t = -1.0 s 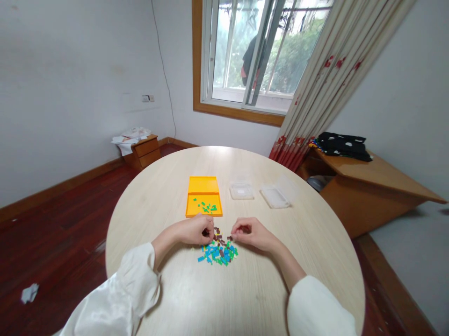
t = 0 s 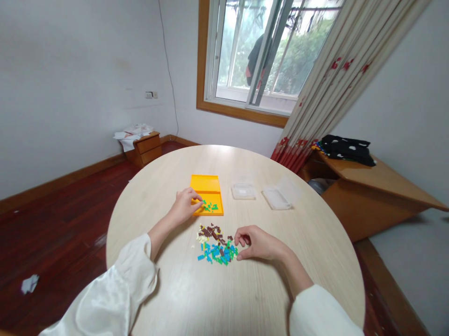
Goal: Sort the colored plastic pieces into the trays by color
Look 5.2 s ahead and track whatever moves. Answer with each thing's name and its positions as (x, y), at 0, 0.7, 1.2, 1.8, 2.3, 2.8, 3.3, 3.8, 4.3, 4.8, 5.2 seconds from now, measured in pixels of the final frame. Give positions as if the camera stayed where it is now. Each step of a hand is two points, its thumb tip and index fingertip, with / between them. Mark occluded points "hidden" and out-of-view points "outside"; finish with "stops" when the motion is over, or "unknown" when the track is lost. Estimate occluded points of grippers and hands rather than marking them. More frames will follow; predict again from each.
small green plastic piece: (236, 252) (236, 250) (237, 246) (239, 209) (220, 200) hidden hidden hidden hidden hidden hidden
left hand: (202, 203)/(202, 202) (201, 200)/(201, 196) (201, 200)/(201, 198) (204, 203)/(203, 206) (207, 206)/(206, 208) (210, 211)/(210, 213) (228, 241)/(230, 244) (228, 247)/(231, 245) (223, 247)/(230, 249) (226, 247)/(231, 249) (227, 239)/(228, 244)
right hand: (237, 261)/(237, 249) (238, 257)/(236, 251) (237, 253)/(237, 248) (237, 211)/(238, 210) (219, 201)/(222, 199) (220, 200)/(220, 197) stops

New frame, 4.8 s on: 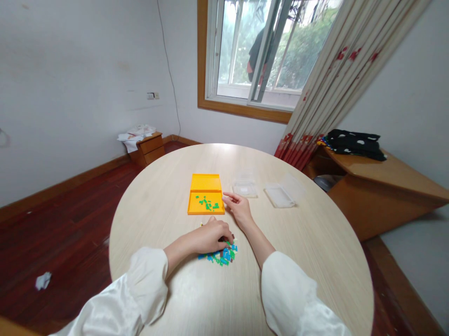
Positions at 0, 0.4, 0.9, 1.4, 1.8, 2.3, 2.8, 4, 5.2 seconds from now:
small green plastic piece: hidden (229, 238) (202, 200) hidden hidden hidden hidden hidden hidden
small green plastic piece: hidden hidden hidden hidden (224, 243) (207, 207) (206, 201) hidden hidden
left hand: (227, 246)/(233, 248) (228, 238)/(230, 243) (199, 199)/(202, 201) (212, 211)/(214, 206) (222, 246)/(227, 245) (213, 210)/(214, 212) (205, 202)/(207, 196) (215, 238)/(214, 239) (215, 239)/(207, 240)
right hand: (222, 197)/(222, 194) (222, 198)/(222, 194) (234, 231)/(232, 227) (231, 247)/(229, 243) (234, 233)/(235, 233) (232, 206)/(232, 206) (226, 205)/(222, 200) (240, 252)/(236, 250) (232, 207)/(232, 212)

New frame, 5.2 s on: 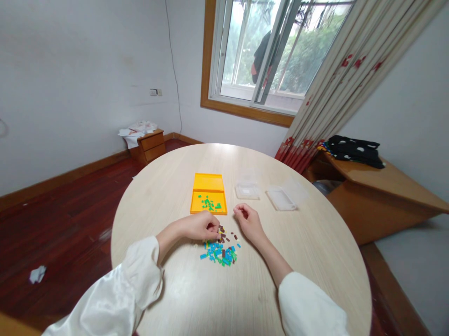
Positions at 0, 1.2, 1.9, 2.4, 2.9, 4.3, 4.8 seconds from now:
left hand: (217, 239)/(209, 240) (211, 243)/(217, 246) (214, 213)/(217, 215) (206, 204)/(209, 202) (204, 203)/(200, 211) (215, 237)/(215, 238) (212, 229)/(210, 232)
right hand: (235, 208)/(235, 213) (229, 222)/(223, 224) (233, 253)/(221, 251) (227, 252)/(221, 254) (228, 232)/(226, 233) (226, 211)/(224, 211) (219, 251)/(216, 250)

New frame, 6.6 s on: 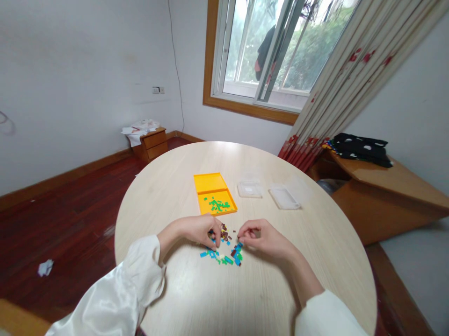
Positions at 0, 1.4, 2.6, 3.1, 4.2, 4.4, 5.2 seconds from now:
small green plastic piece: hidden hidden (242, 252) (242, 252) (242, 252) (243, 252) (243, 217)
left hand: (217, 251)/(218, 252) (219, 223)/(219, 228) (218, 211)/(211, 218) (215, 206)/(211, 210) (219, 216)/(218, 220) (219, 215)/(217, 220) (240, 251)/(234, 247)
right hand: (238, 238)/(236, 239) (241, 261)/(237, 263) (233, 201)/(229, 199) (236, 222)/(239, 224) (246, 257)/(242, 250) (243, 255)/(242, 252) (241, 212)/(243, 217)

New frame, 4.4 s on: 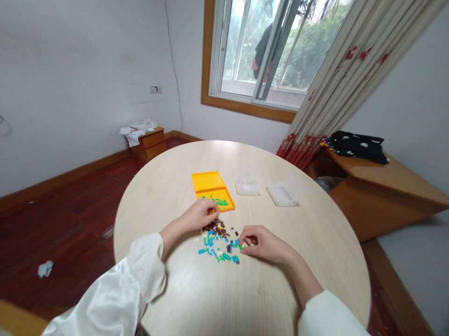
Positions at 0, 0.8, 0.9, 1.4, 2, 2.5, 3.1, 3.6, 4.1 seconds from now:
small green plastic piece: (241, 248) (240, 215) (240, 215) (240, 214) hidden hidden hidden hidden hidden
small green plastic piece: hidden hidden hidden hidden hidden hidden (235, 259) (237, 253) (235, 200)
left hand: (217, 214)/(216, 218) (238, 248)/(233, 244) (237, 248)/(232, 245) (234, 242)/(234, 241) (212, 200)/(211, 184) (209, 198)/(200, 206) (211, 201)/(202, 207) (212, 205)/(203, 210) (206, 232)/(210, 238)
right hand: (242, 252)/(240, 249) (239, 210)/(241, 215) (239, 210)/(241, 215) (239, 209)/(241, 214) (235, 199)/(233, 193) (235, 246)/(233, 246) (238, 265)/(233, 258) (237, 255)/(237, 254) (234, 201)/(235, 203)

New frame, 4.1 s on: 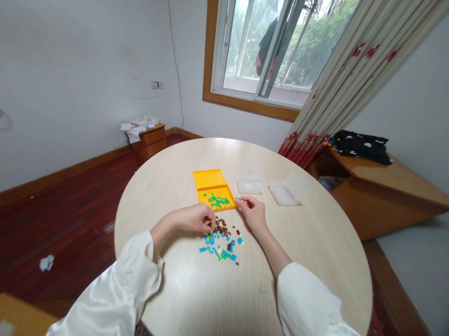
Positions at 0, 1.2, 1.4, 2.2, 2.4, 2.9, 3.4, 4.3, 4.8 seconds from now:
long green plastic piece: hidden hidden hidden (226, 253) (226, 253) (224, 252) (225, 245) (229, 196) (222, 194)
left hand: (207, 230)/(212, 236) (204, 233)/(205, 241) (204, 233)/(205, 240) (206, 198)/(204, 201) (207, 195)/(199, 204) (211, 204)/(201, 209) (216, 210)/(206, 215) (217, 224)/(212, 225) (222, 270)/(224, 261)
right hand: (236, 200)/(236, 201) (234, 199)/(231, 196) (234, 199)/(231, 196) (232, 209)/(231, 210) (226, 245)/(226, 243) (231, 253)/(227, 254) (225, 247)/(227, 246) (232, 198)/(231, 196) (232, 197)/(230, 192)

